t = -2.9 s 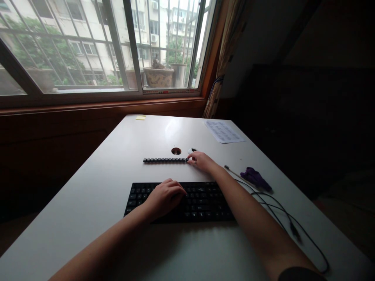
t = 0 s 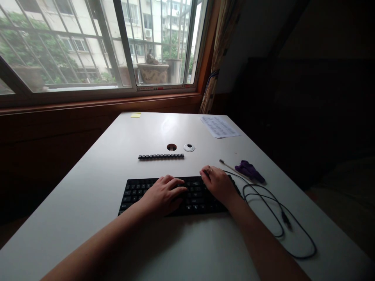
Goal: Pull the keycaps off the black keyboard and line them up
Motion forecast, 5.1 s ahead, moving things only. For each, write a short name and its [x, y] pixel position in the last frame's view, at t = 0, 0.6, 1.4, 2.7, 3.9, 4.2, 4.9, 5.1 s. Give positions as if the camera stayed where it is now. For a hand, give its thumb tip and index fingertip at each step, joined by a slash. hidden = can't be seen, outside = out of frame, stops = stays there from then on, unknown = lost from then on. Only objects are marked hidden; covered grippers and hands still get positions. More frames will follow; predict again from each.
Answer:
wire keycap puller: [208, 173] [214, 171] [190, 184] [197, 180] [206, 172] [212, 173] [199, 192] [199, 192]
black keycap: hidden hidden [178, 187] [175, 180] [168, 172] [166, 171] [181, 188] [181, 188]
left hand: [181, 200]/[189, 190] [181, 198]/[188, 189] [179, 191]/[180, 185] [176, 184]/[177, 178] [170, 175]/[168, 171] [168, 174]/[167, 169] [178, 191]/[178, 188] [179, 192]/[177, 191]
right hand: [202, 173]/[203, 175] [209, 169]/[208, 172] [192, 180]/[189, 181] [204, 170]/[197, 176] [210, 168]/[201, 169] [209, 169]/[200, 170] [188, 191]/[185, 187] [187, 192]/[184, 186]

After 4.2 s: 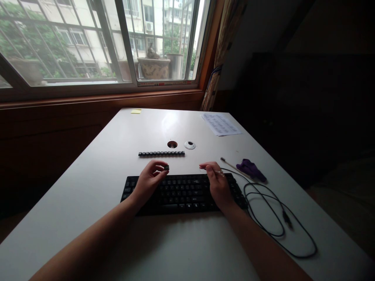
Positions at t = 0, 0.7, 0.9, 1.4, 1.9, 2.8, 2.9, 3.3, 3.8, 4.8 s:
wire keycap puller: [213, 171] [200, 190] [200, 190] [203, 187] [221, 171] [228, 167] [228, 166] [224, 168] stops
black keycap: [166, 168] [181, 185] [182, 185] [190, 183] [208, 166] [218, 163] [217, 163] [213, 164] stops
left hand: [168, 171]/[167, 166] [179, 189]/[178, 185] [180, 190]/[178, 189] [181, 196]/[179, 196] [172, 191]/[175, 192] [127, 179]/[129, 179] [127, 179]/[129, 179] [126, 178]/[128, 177] [124, 176]/[127, 176] [127, 174]/[127, 176]
right hand: [210, 167]/[201, 168] [189, 189]/[186, 185] [187, 190]/[184, 183] [192, 186]/[190, 182] [212, 170]/[212, 167] [220, 165]/[221, 164] [219, 165]/[221, 164] [216, 167]/[216, 165] stops

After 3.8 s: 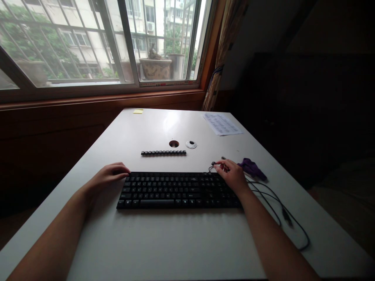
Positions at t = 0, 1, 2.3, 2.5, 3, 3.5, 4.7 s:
wire keycap puller: [224, 168] [224, 168] [224, 167] [218, 164] [199, 153] [197, 151] [196, 152]
black keycap: [213, 163] [213, 164] [212, 162] [206, 161] [191, 154] [189, 152] [189, 152]
right hand: [216, 166]/[216, 165] [215, 167]/[215, 165] [215, 165]/[215, 164] [209, 162]/[208, 161] [194, 154]/[193, 154] [192, 153]/[190, 151] [190, 153]/[189, 151]

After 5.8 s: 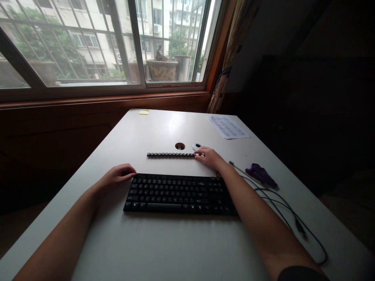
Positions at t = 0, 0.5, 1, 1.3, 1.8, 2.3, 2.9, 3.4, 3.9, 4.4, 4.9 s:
left hand: [135, 174]/[136, 176] [136, 174]/[136, 176] [136, 174]/[136, 176] [135, 172]/[136, 173] [145, 158]/[144, 155] [148, 157]/[148, 153] stops

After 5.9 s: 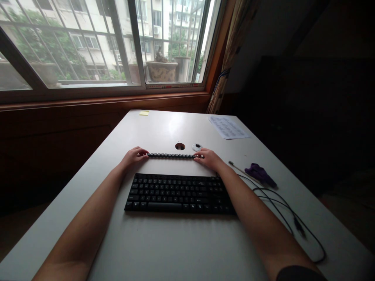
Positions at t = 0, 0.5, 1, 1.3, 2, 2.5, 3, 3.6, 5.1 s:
wire keycap puller: [202, 156] [202, 156] [201, 156] [201, 156] [202, 156] [201, 157] [202, 157] [202, 156] [221, 168]
right hand: [195, 159]/[194, 157] [195, 159]/[194, 157] [195, 159]/[193, 156] [195, 159]/[193, 156] [195, 159]/[194, 156] [195, 159]/[194, 156] [195, 159]/[194, 157] [195, 159]/[193, 156] [213, 166]/[216, 174]

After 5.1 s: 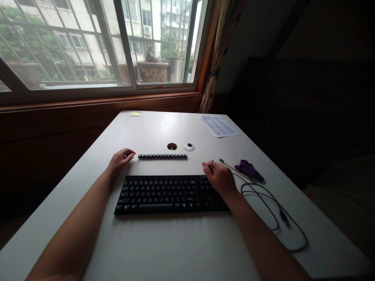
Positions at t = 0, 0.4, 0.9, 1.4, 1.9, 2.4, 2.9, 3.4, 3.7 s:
wire keycap puller: [212, 166] [213, 167] [215, 167] [216, 166] [218, 167] [204, 172] [194, 176] stops
left hand: [134, 154]/[135, 155] [135, 155]/[136, 155] [135, 156]/[137, 156] [135, 156]/[137, 156] [135, 152]/[136, 152] [184, 182]/[188, 175] [184, 183]/[183, 174] [185, 181]/[185, 175] [185, 183]/[185, 178]
right hand: [204, 165]/[207, 172] [206, 165]/[207, 171] [207, 163]/[207, 171] [209, 162]/[209, 169] [210, 163]/[210, 169] [206, 163]/[202, 168] [196, 168]/[192, 171] stops

